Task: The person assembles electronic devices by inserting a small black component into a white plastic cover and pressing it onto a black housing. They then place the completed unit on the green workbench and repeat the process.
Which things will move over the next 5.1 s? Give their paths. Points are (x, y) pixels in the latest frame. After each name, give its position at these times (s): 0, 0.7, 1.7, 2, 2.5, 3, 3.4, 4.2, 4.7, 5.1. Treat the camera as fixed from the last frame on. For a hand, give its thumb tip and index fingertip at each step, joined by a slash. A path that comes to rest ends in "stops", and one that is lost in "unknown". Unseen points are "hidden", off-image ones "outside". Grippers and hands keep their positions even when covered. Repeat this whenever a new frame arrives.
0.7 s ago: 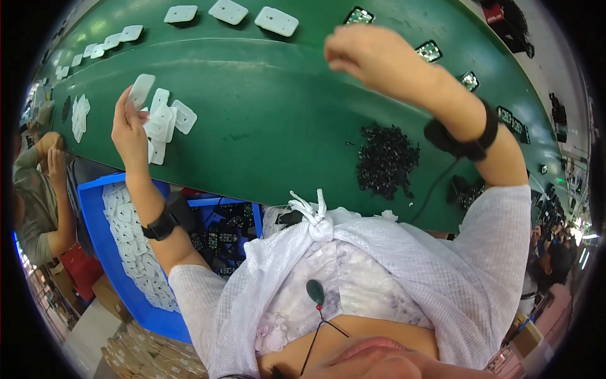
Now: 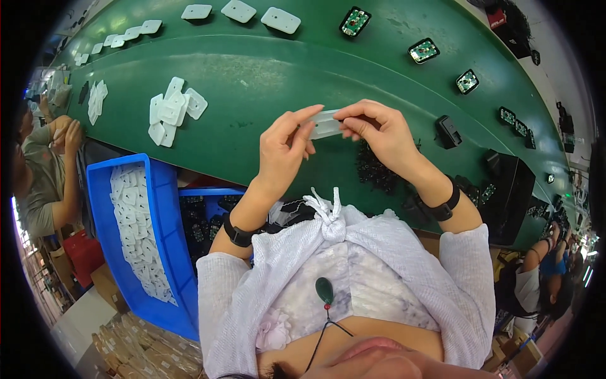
white plastic cover: (325, 124) (325, 106) (326, 115) (325, 111) (290, 101) (292, 93) (302, 102) (296, 107) (306, 98) (314, 91)
black housing with circuit board: (355, 22) (355, 22) (355, 22) (355, 22) (327, 12) (318, 28) (328, 75) (308, 101) (298, 107) (300, 79)
small black component: hidden (325, 111) (320, 121) (317, 113) (288, 96) (296, 98) (302, 100) hidden hidden hidden
left hand: (310, 125)/(319, 108) (315, 114)/(316, 101) (315, 124)/(313, 124) (304, 119)/(310, 112) (285, 81)/(284, 77) (303, 110)/(283, 79) (296, 117)/(294, 87) (283, 118)/(284, 88) (285, 124)/(296, 99) (304, 104)/(298, 95)
right hand: (346, 126)/(340, 117) (336, 115)/(339, 112) (330, 116)/(343, 99) (326, 113)/(334, 103) (343, 13)/(329, 3) (314, 44)/(327, 17) (331, 58)/(339, 61) (329, 105)/(317, 86) (318, 112)/(306, 96) (315, 75)/(309, 63)

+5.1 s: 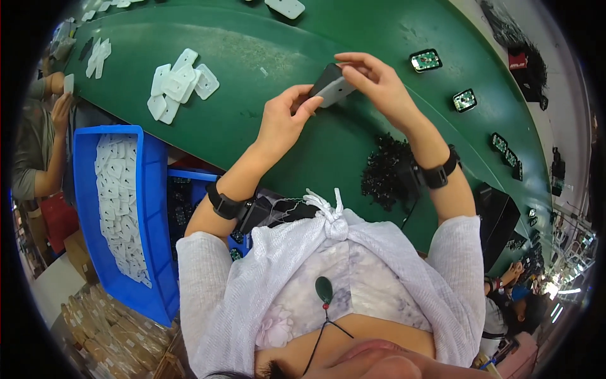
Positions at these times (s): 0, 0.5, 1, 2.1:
white plastic cover: (335, 92) (349, 52) (361, 29) (363, 26)
black housing with circuit board: (327, 78) (347, 33) hidden (358, 36)
white plastic cover: (178, 81) (178, 81) (182, 84) (296, 102)
left hand: (320, 102)/(314, 91) (287, 76)/(276, 59) (160, 96)/(172, 70) (293, 102)/(295, 89)
right hand: (340, 77)/(335, 64) (353, 49)/(358, 26) (361, 25)/(353, 14) (384, 135)/(390, 132)

